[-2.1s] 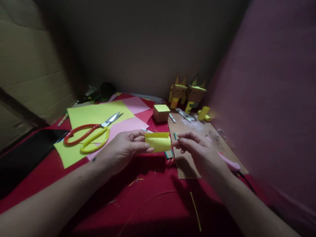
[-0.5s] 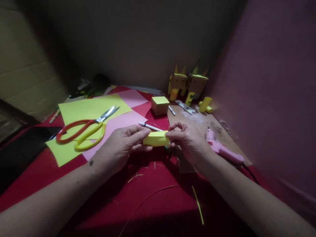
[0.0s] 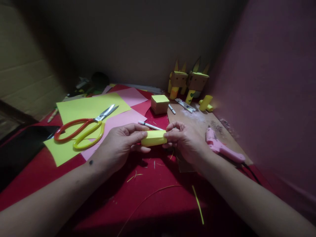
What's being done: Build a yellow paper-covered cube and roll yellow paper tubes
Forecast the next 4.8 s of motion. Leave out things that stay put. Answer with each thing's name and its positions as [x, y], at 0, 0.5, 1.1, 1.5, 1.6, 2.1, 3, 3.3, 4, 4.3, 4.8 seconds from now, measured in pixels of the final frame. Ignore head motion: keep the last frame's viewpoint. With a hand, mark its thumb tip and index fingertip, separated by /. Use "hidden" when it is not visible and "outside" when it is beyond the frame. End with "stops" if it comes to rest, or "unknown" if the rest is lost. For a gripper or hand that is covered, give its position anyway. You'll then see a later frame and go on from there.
yellow paper tube: [154, 138] [155, 138] [153, 138] [152, 138] [152, 138] [155, 134] [158, 136] [158, 136] [162, 135] [163, 135] [161, 137]
left hand: [151, 132]/[151, 131] [152, 135]/[151, 132] [155, 135]/[153, 131] [153, 136]/[150, 131] [152, 136]/[149, 130] [149, 129]/[146, 122] [153, 133]/[148, 125] [151, 134]/[148, 123] [150, 130]/[150, 140] [155, 135]/[154, 139] [149, 130]/[150, 134]
right hand: [162, 137]/[170, 129] [162, 132]/[165, 130] [154, 138]/[161, 131] [156, 139]/[161, 132] [158, 139]/[163, 132] [162, 138]/[166, 128] [158, 139]/[163, 127] [159, 139]/[163, 127] [164, 136]/[166, 126] [165, 136]/[166, 126] [169, 127]/[165, 127]

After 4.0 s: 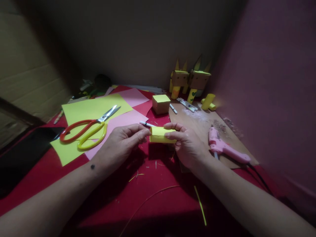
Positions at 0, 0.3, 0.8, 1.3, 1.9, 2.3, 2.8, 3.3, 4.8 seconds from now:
yellow paper tube: [162, 135] [164, 135] [161, 137] [156, 143] [154, 143] [156, 148] [157, 150] [157, 150] [170, 126]
left hand: [151, 131]/[151, 141] [155, 135]/[154, 139] [149, 130]/[151, 134] [146, 136]/[155, 137] [145, 132]/[149, 133] [149, 136]/[151, 137] [148, 137]/[148, 141] [148, 139]/[148, 142] [150, 132]/[138, 109]
right hand: [165, 136]/[167, 126] [165, 136]/[167, 126] [169, 127]/[166, 127] [168, 124]/[156, 127] [163, 136]/[160, 129] [165, 141]/[163, 140] [166, 143]/[164, 130] [167, 142]/[166, 143] [170, 130]/[170, 125]

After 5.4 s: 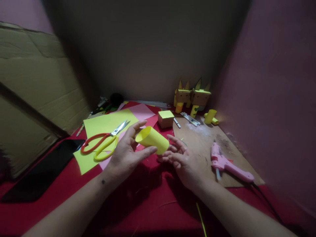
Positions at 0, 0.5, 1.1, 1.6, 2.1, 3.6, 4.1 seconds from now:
yellow paper tube: [153, 140] [154, 153] [155, 154] [156, 153] [155, 155] [188, 128] [188, 127]
scissors with red and yellow handles: [106, 139] [106, 139] [106, 139] [106, 139] [106, 139] [112, 149] [109, 150]
left hand: [157, 146]/[147, 123] [152, 160]/[160, 135] [157, 166]/[154, 132] [157, 168]/[156, 135] [105, 114]/[100, 130] [114, 148]/[115, 148] [113, 137]/[100, 127]
right hand: [167, 158]/[168, 137] [175, 138]/[177, 144] [174, 141]/[176, 146] [171, 144]/[173, 151] [158, 164]/[163, 138] [185, 128]/[195, 111] [155, 155]/[145, 148]

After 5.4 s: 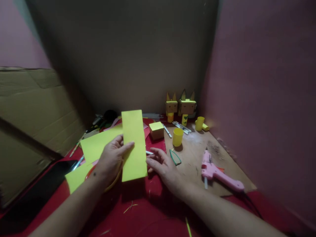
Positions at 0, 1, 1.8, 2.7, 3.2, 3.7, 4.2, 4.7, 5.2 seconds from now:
yellow paper strip (second tube): [134, 145] [147, 157] [153, 156] [129, 178] [145, 157] [143, 161] [138, 164] [140, 167] [142, 169]
left hand: [138, 143]/[137, 136] [127, 151]/[123, 147] [141, 177]/[139, 186] unknown
right hand: [145, 160]/[146, 151] [150, 162]/[150, 158] [151, 157]/[149, 149] [135, 193]/[131, 164] [140, 171]/[138, 164] [141, 177]/[136, 171] [152, 185]/[136, 171] [141, 171]/[138, 161] [143, 169]/[138, 163]

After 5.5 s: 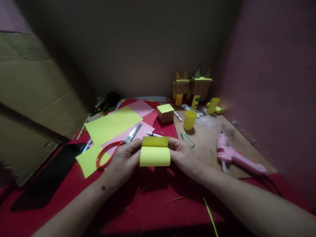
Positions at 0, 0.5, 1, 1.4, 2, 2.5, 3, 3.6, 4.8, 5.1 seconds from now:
yellow paper tube: [190, 120] [190, 120] [190, 120] [190, 120] [190, 119] [163, 152] [160, 152] [161, 152] [162, 155] [163, 155]
yellow paper strip (second tube): [155, 153] [159, 153] [160, 152] [160, 150] [154, 151] [147, 156] [147, 157] [151, 158] stops
left hand: [152, 149]/[156, 146] [152, 148]/[153, 148] [148, 147]/[149, 155] [149, 146]/[155, 149] [145, 143]/[149, 148] [142, 146]/[143, 150] [143, 148]/[145, 150] [145, 149]/[154, 148] [157, 168]/[152, 158] [154, 167]/[152, 160]
right hand: [157, 151]/[151, 143] [157, 152]/[153, 149] [158, 151]/[162, 148] [159, 149]/[161, 146] [186, 122]/[190, 107] [163, 160]/[159, 146] [161, 165]/[156, 145] [151, 167]/[153, 138] [148, 169]/[154, 137] [152, 171]/[154, 135]

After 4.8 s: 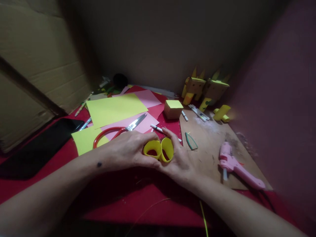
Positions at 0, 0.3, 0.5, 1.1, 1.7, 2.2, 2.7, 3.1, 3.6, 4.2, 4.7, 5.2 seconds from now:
yellow paper tube: [167, 150] [168, 150] [178, 143] [203, 127] stops
yellow paper strip (second tube): [152, 150] [153, 152] [153, 152] [156, 147] [163, 148] [173, 135] [167, 132] [167, 135] [167, 135] [166, 138] [166, 139] [172, 136]
left hand: [160, 163]/[154, 151] [156, 161]/[154, 153] [156, 160]/[154, 153] [160, 155]/[163, 141] [157, 155]/[170, 142] [160, 141]/[159, 123] [166, 139]/[160, 138] [164, 137]/[161, 142] [164, 136]/[161, 142] [165, 138]/[156, 146] [164, 141]/[158, 147] [164, 135]/[158, 144]
right hand: [149, 162]/[160, 130] [154, 164]/[161, 128] [170, 149]/[177, 119] [180, 135]/[175, 130] [177, 136]/[169, 142] [184, 132]/[179, 138] [179, 136]/[174, 146] [176, 135]/[170, 139] [175, 135]/[169, 140] [174, 137]/[168, 140] [173, 135]/[165, 137] [179, 133]/[171, 134]

